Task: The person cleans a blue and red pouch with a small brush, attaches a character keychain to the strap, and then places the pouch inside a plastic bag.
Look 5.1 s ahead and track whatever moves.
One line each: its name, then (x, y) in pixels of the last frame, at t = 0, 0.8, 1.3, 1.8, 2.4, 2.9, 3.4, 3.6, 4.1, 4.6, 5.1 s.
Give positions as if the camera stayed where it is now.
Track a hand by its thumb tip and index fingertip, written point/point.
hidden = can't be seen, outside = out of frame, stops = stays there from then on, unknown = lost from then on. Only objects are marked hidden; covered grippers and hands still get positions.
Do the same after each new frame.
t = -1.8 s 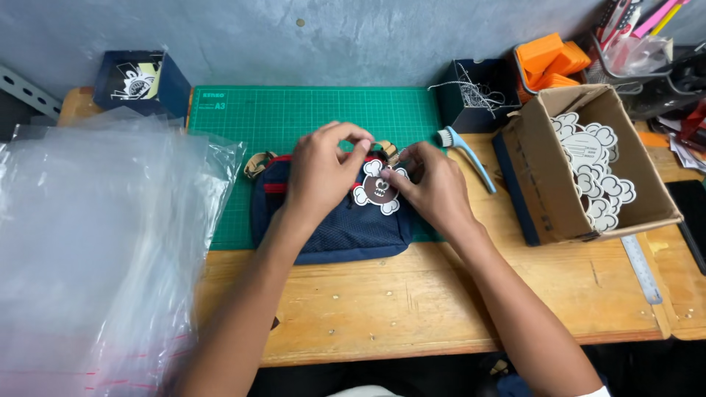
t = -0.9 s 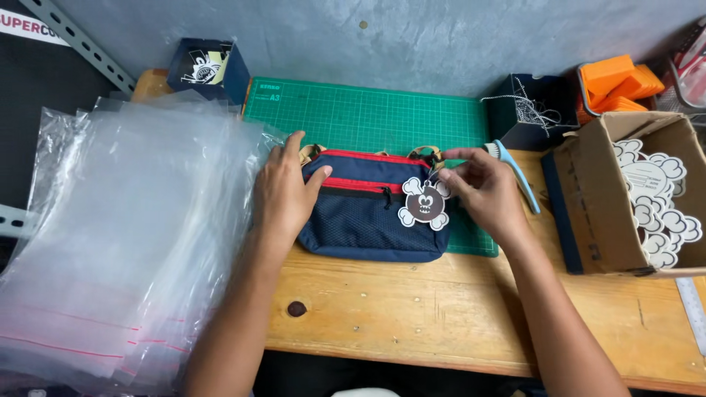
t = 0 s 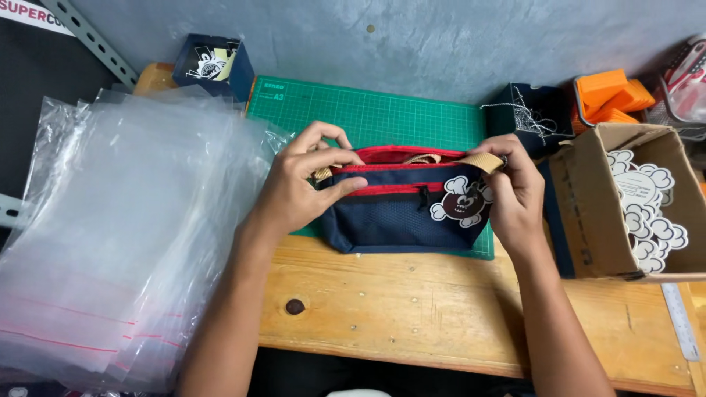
navy pouch with red zippers: (404, 202) (392, 219) (390, 225) (388, 230) (386, 224) (391, 220) (383, 220) (373, 228) stops
skull character tag: (462, 201) (455, 237) (455, 244) (463, 255) (449, 239) (449, 228) (452, 221) stops
clear zip plastic bag: hidden hidden hidden hidden hidden hidden hidden hidden (115, 236) (57, 243) (215, 159)
left hand: (362, 181)/(355, 171) (369, 168)/(346, 188) (367, 166)/(342, 194) (372, 174)/(344, 199) (368, 165)/(354, 178) (368, 162)/(348, 169) (340, 161)/(334, 163) (278, 179)/(265, 203) (54, 322)/(47, 315) (45, 338)/(27, 319) (281, 209)/(273, 217)
right hand: (489, 174)/(470, 155) (460, 168)/(438, 172) (444, 181)/(455, 205) (442, 189)/(480, 218) (430, 189)/(436, 184) (438, 162)/(449, 190) (425, 162)/(427, 161) (333, 182)/(339, 184) (107, 330)/(104, 300) (81, 282)/(90, 278) (309, 196)/(326, 143)

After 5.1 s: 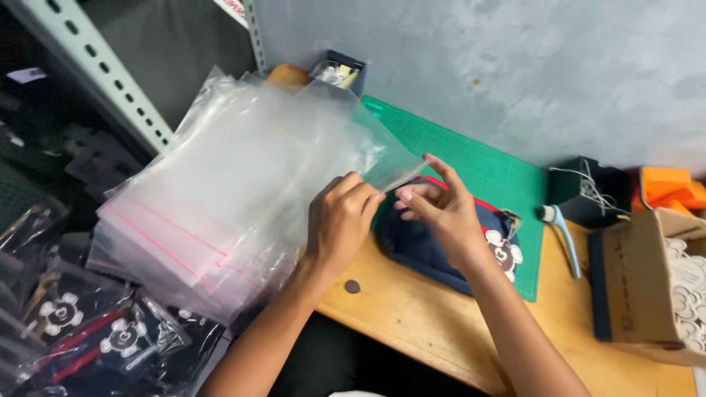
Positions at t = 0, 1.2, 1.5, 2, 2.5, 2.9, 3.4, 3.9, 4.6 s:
navy pouch with red zippers: (430, 240) (430, 240) (430, 240) (458, 239) (500, 246) (484, 234) (466, 242) (463, 228) (453, 219)
skull character tag: (502, 255) (502, 255) (502, 255) (499, 264) (567, 277) (530, 265) (504, 272) (498, 261) (489, 273)
clear zip plastic bag: (342, 143) (410, 149) (411, 151) (405, 142) (406, 144) (402, 144) (409, 144) (427, 141) (450, 151)
left hand: (381, 196)/(374, 200) (429, 194)/(433, 196) (428, 185)/(437, 196) (409, 191)/(425, 161) (410, 205)/(435, 176) (413, 226)/(448, 190) (421, 216)/(455, 202) (422, 201)/(418, 200) (459, 217)/(457, 221)
right hand: (403, 194)/(424, 158) (437, 211)/(437, 207) (432, 219)/(441, 195) (465, 218)/(471, 201) (521, 210)/(511, 215) (491, 209)/(482, 207) (472, 213)/(463, 215) (491, 195)/(491, 181) (471, 205)/(483, 196)

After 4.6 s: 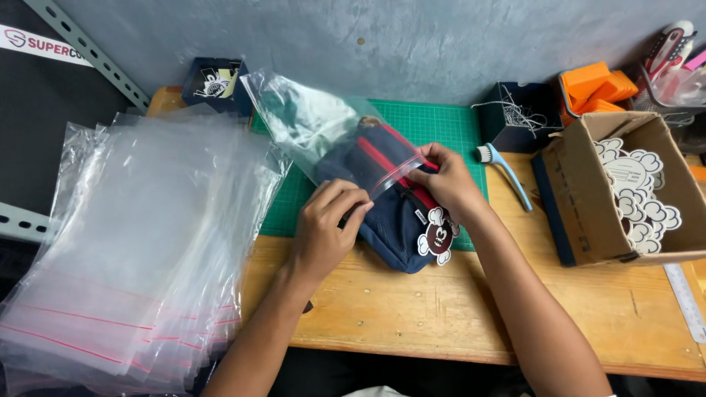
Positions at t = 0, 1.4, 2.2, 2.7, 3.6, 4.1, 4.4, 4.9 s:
navy pouch with red zippers: (381, 196) (358, 174) (354, 170) (354, 166) (351, 167) (346, 160) (343, 152) (342, 148)
skull character tag: (438, 236) (398, 221) (383, 192) (380, 188) (372, 193) (366, 191) (361, 180) (356, 177)
clear zip plastic bag: (334, 135) (329, 148) (326, 147) (332, 148) (329, 147) (330, 147) (335, 141) (335, 144)
left hand: (370, 201)/(370, 207) (356, 206)/(351, 205) (388, 240)/(352, 190) (365, 216)/(355, 194) (370, 223)/(360, 193) (370, 228)/(360, 193) (364, 220)/(337, 182) (366, 215)/(355, 214)
right hand: (398, 174)/(407, 160) (419, 225)/(422, 161) (422, 218)/(419, 139) (420, 168)/(414, 151) (418, 166)/(402, 154) (402, 182)/(402, 156) (396, 172)/(400, 152) (401, 185)/(409, 160)

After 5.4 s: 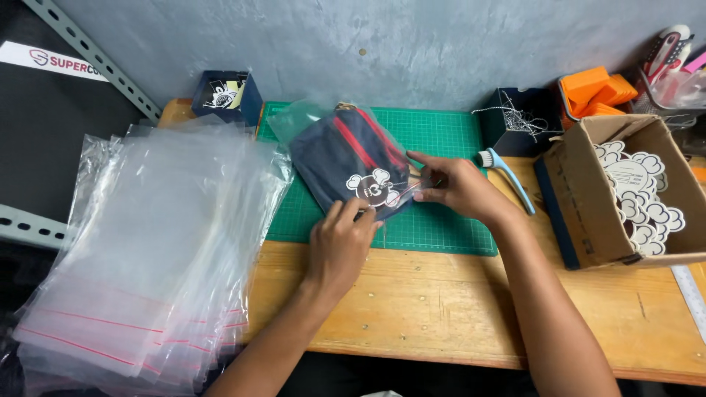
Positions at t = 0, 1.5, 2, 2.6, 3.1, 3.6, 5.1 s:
navy pouch with red zippers: (350, 161) (330, 174) (332, 174) (334, 175) (336, 176) (348, 171) (354, 166)
skull character tag: (373, 189) (343, 188) (346, 189) (348, 191) (359, 191) (379, 181) (381, 179)
clear zip plastic bag: (345, 157) (334, 180) (337, 182) (340, 184) (344, 181) (358, 174) (366, 173)
black logo sticker: hidden hidden hidden (193, 74) (362, 152) (456, 194) (403, 204)
left hand: (380, 224)/(375, 219) (342, 265)/(345, 254) unknown
right hand: (412, 194)/(411, 173) (298, 111)/(295, 109) (237, 87)/(235, 93) (216, 73)/(214, 74) (364, 145)/(359, 133) (466, 186)/(476, 164) (424, 206)/(425, 204)

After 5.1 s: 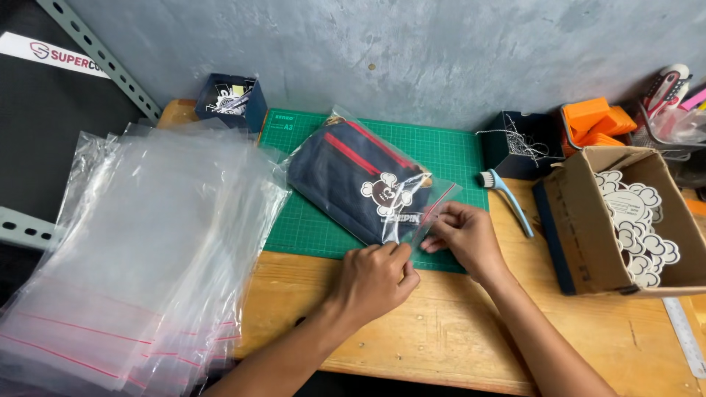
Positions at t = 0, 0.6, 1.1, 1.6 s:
black logo sticker: (404, 218) (410, 216) (406, 215) (369, 216)
right hand: (425, 221)/(426, 219) (422, 222)/(423, 219) (413, 221)/(413, 217) (391, 225)/(387, 214)

